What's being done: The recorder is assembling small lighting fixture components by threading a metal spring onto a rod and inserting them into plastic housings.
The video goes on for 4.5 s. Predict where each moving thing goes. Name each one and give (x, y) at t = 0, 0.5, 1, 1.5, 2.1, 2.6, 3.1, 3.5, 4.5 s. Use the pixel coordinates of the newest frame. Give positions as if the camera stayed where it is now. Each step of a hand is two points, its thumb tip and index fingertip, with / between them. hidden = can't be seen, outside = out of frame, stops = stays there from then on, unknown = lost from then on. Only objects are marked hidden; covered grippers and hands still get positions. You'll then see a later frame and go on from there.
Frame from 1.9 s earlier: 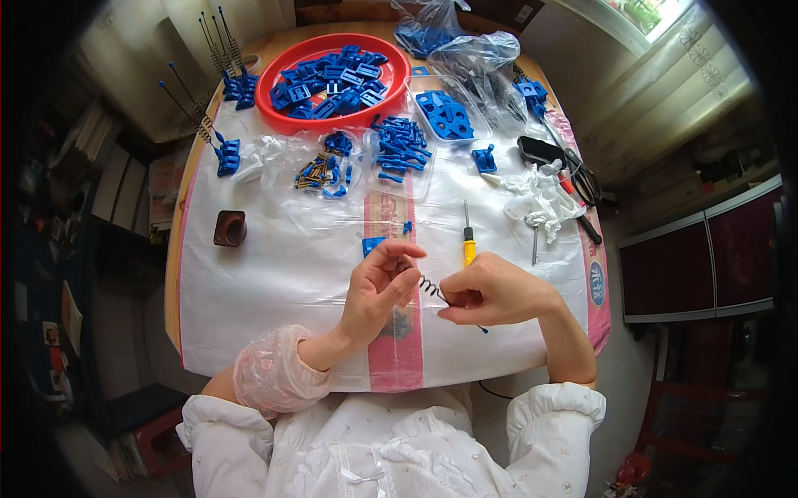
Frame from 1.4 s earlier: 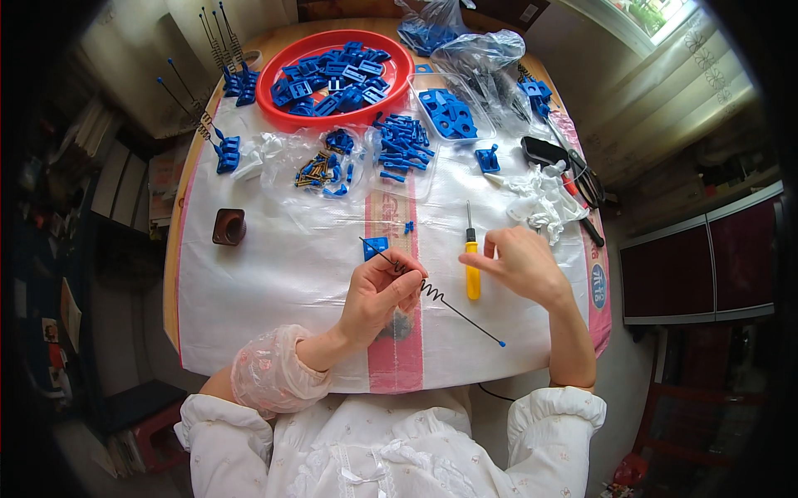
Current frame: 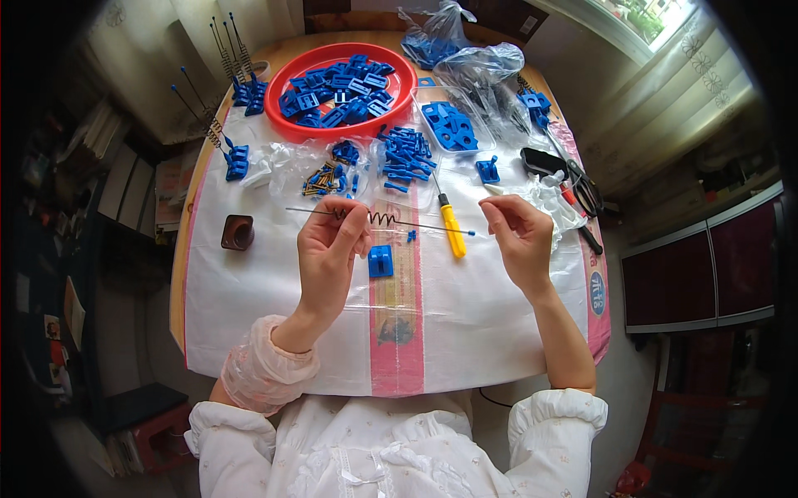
black coiled wire rod with blue tip: (377, 218) (417, 268) (515, 222) (506, 269) (504, 283) (505, 270) (508, 246) (505, 262) (476, 294)
left hand: (357, 211)/(360, 211) (425, 279)/(418, 258) (427, 275)/(436, 270) (412, 270)/(421, 267) (416, 274)/(427, 274) (418, 276)/(429, 284) (420, 277)/(430, 286) (423, 281)/(433, 296) (429, 288)/(436, 293)
right hand: (483, 210)/(481, 207) (435, 285)/(434, 277) (490, 232)/(489, 230) (472, 270)/(477, 262) (463, 281)/(470, 273) (462, 277)/(475, 271) (470, 256)/(483, 259) (460, 272)/(477, 271) (444, 290)/(460, 289)

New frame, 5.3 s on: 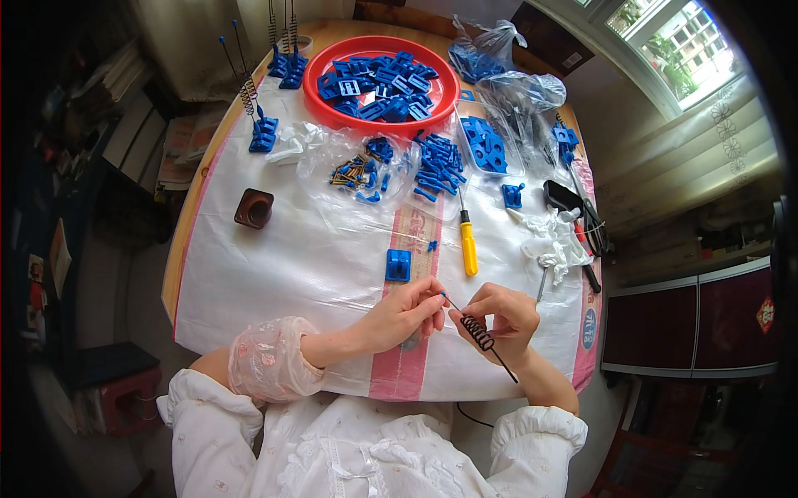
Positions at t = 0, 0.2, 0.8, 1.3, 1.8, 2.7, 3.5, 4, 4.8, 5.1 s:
black coiled wire rod with blue tip: (474, 329) (481, 320) (490, 294) (502, 303) (475, 277) (476, 282) (466, 265) (471, 261) (499, 240) (499, 246)
left hand: (443, 298)/(445, 304) (440, 297)/(447, 305) (441, 303)/(449, 301) (445, 310)/(455, 306) (447, 314)/(450, 316) (440, 318)/(442, 315) (441, 303)/(447, 305) (443, 301)/(449, 303) (433, 293)/(435, 268) (364, 215)/(367, 207)
right hand: (460, 315)/(469, 312) (460, 308)/(473, 309) (462, 291)/(479, 300) (484, 280)/(499, 286) (491, 259)/(497, 262) (547, 220)/(533, 220) (489, 259)/(475, 250) (460, 276)/(452, 275) (486, 247)/(476, 260) (482, 252)/(470, 256)

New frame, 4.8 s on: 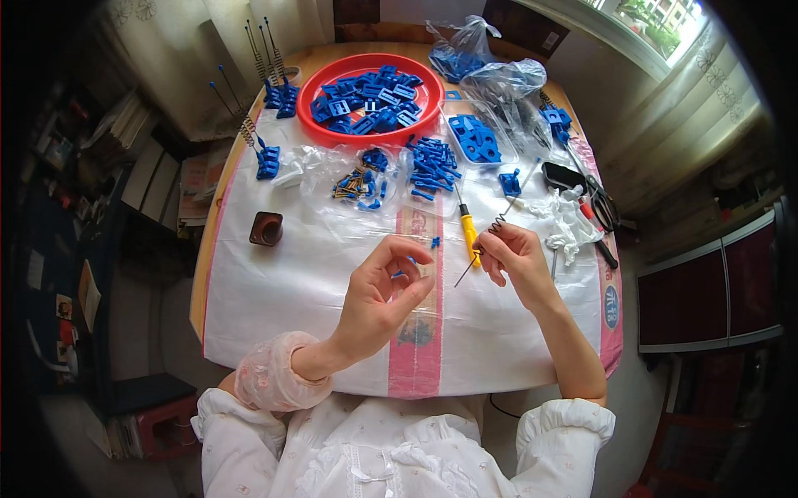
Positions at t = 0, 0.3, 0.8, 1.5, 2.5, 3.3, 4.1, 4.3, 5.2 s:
black coiled wire rod with blue tip: (496, 225) (497, 232) (494, 233) (493, 232) (493, 257) (464, 272) (459, 277) stops
small blue conical sleeve: hidden hidden hidden (380, 199) (427, 280) (427, 285) (418, 278) stops
left hand: (431, 281)/(429, 257) (360, 219)/(362, 212) (372, 207)/(376, 198) (384, 206)/(379, 200) (420, 287)/(425, 275) (421, 293)/(424, 280) (416, 287)/(418, 272) (416, 287)/(417, 272) (407, 276)/(415, 267)
right hand: (483, 234)/(477, 249) (480, 240)/(471, 246) (475, 242)/(467, 245) (478, 241)/(468, 240) (470, 272)/(462, 258) (444, 288)/(433, 275) (439, 287)/(429, 270) (438, 287)/(428, 270) (418, 359)/(416, 353)

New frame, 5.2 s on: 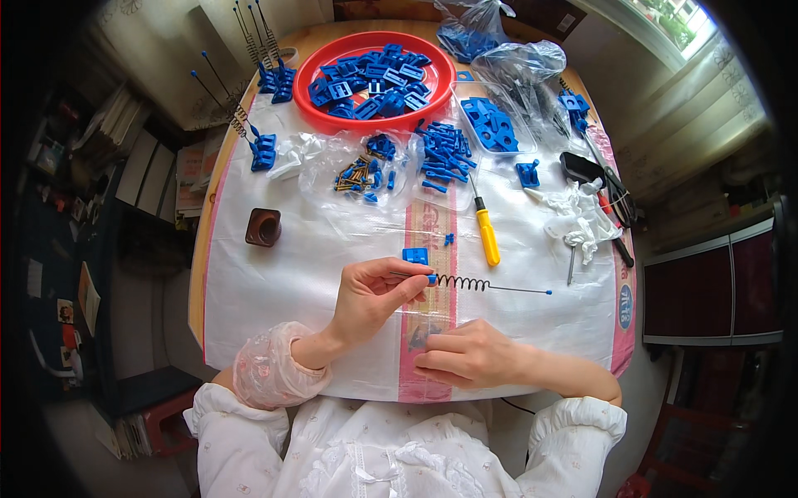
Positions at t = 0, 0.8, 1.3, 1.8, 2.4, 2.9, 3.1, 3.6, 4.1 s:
black coiled wire rod with blue tip: (473, 284) (481, 331) (478, 308) (489, 305) (503, 285) stops
small blue conical sleeve: (431, 279) (448, 311) (449, 299) (454, 296) (474, 276) stops
white glue bottle with thin nozzle: (555, 200) (555, 200) (555, 200) (555, 200) (555, 200) (555, 200) (555, 200) (561, 224) (557, 218)
left hand: (420, 281)/(428, 271) (435, 308)/(444, 301) (437, 300)/(445, 290) (444, 307)/(449, 286) (418, 272)/(408, 253) (419, 280)/(417, 253) (413, 274)/(414, 257) (409, 262)/(412, 253) (409, 256)/(411, 247)
right hand: (431, 368)/(428, 362) (493, 310)/(494, 309) (489, 316)/(493, 308) (510, 312)/(511, 306) (525, 292)/(527, 287) (523, 293)/(529, 284) (578, 264)/(594, 261) (558, 232)/(569, 215) (551, 220)/(563, 213)

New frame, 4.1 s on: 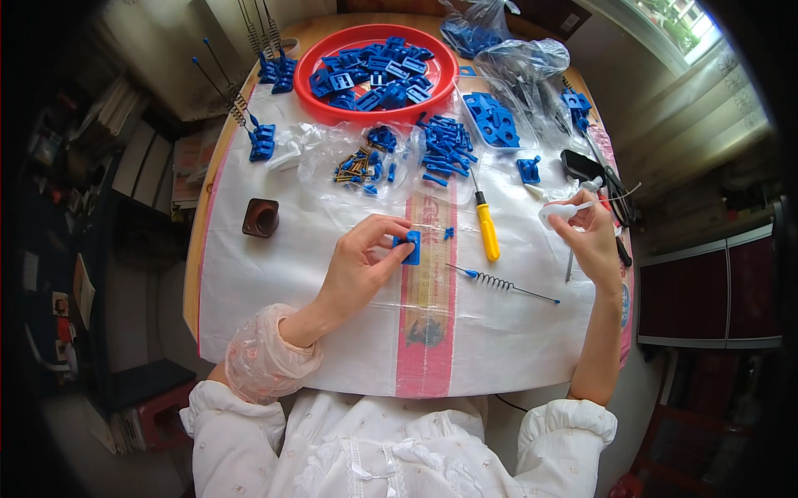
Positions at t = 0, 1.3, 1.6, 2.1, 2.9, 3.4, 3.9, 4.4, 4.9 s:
white glue bottle with thin nozzle: (557, 214) (537, 279) (552, 268) (551, 225) (539, 228) stops
left hand: (408, 249)/(410, 239) (412, 267)/(410, 237) stops
right hand: (551, 216)/(563, 210) (550, 273)/(539, 256) (558, 266)/(553, 249) (568, 221)/(552, 213) (548, 223)/(532, 219) stops

